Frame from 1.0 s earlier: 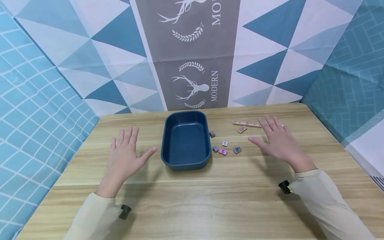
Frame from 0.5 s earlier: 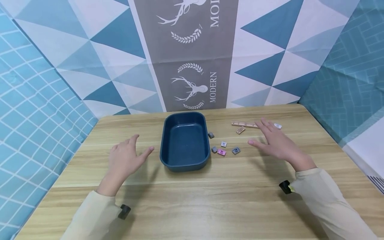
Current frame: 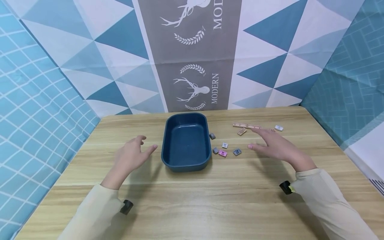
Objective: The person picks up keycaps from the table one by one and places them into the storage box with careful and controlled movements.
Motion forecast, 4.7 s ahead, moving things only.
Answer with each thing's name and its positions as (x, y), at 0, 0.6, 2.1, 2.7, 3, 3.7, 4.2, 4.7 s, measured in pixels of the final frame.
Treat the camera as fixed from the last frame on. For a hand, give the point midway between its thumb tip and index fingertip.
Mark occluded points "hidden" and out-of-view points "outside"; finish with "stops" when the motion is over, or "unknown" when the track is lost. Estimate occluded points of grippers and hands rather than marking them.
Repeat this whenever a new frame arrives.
small gray keycap: (237, 152) (237, 152) (237, 152) (237, 151) (237, 152) (236, 150) (237, 141) (236, 137)
left hand: (146, 142) (152, 143) (159, 147) stops
right hand: (247, 138) (244, 144) (235, 151) (235, 154) (236, 154) (235, 151) (235, 142) (234, 139)

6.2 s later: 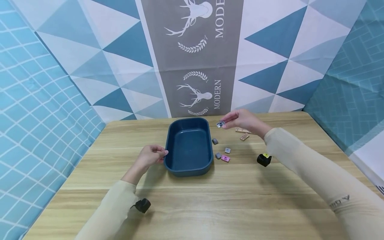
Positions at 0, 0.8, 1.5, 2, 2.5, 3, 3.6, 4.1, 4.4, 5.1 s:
small gray keycap: (220, 124) (201, 120) (185, 121) (183, 132) (184, 143) stops
right hand: (219, 124) (199, 120) (184, 121) (181, 133) (180, 132) (193, 133) (214, 136) (232, 138) (240, 139) (263, 140)

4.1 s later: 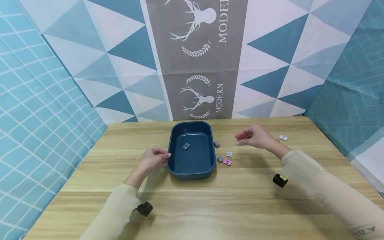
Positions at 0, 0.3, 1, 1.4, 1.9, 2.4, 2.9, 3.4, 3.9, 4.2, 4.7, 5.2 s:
oblong beige keycap: hidden hidden hidden (277, 145) (277, 146) (277, 146) (276, 145) (273, 140) (268, 137) (264, 136) (258, 135) (252, 132)
right hand: (234, 142) (242, 143) (265, 144) (275, 144) (279, 147) (278, 149) (277, 147) (274, 141) (267, 136) (264, 137) (259, 134) (252, 132)

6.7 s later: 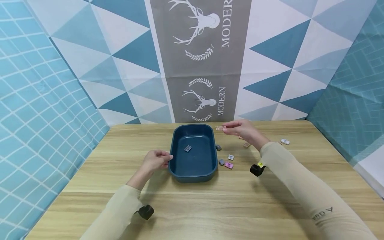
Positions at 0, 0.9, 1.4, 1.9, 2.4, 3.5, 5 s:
oblong beige keycap: (221, 128) (204, 125) (197, 124) (191, 127) (184, 136) (189, 143) (189, 143)
right hand: (220, 127) (203, 124) (197, 124) (190, 126) (182, 135) (192, 131) (266, 139)

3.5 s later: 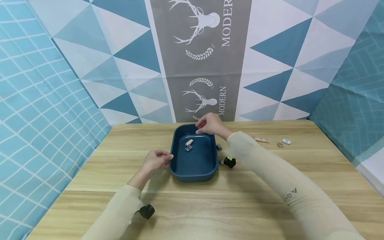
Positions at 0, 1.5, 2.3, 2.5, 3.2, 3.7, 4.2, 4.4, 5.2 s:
small beige keycap: (280, 144) (280, 144) (280, 145) (280, 145) (277, 144) (276, 143) (271, 138) (268, 136) (260, 133)
right hand: (193, 130) (267, 139) (280, 145) (280, 146) (275, 145) (274, 143) (268, 138) (265, 136) (256, 132)

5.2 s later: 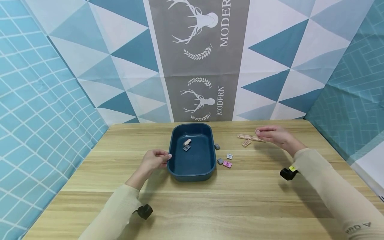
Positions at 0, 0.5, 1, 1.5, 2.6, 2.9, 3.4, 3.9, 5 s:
small beige keycap: (257, 132) (251, 132) (246, 131) (241, 132) (227, 128) (222, 127) (213, 126) (202, 127) (185, 128)
right hand: (254, 132) (249, 132) (243, 131) (238, 130) (225, 127) (219, 127) (210, 126) (199, 126) (180, 127)

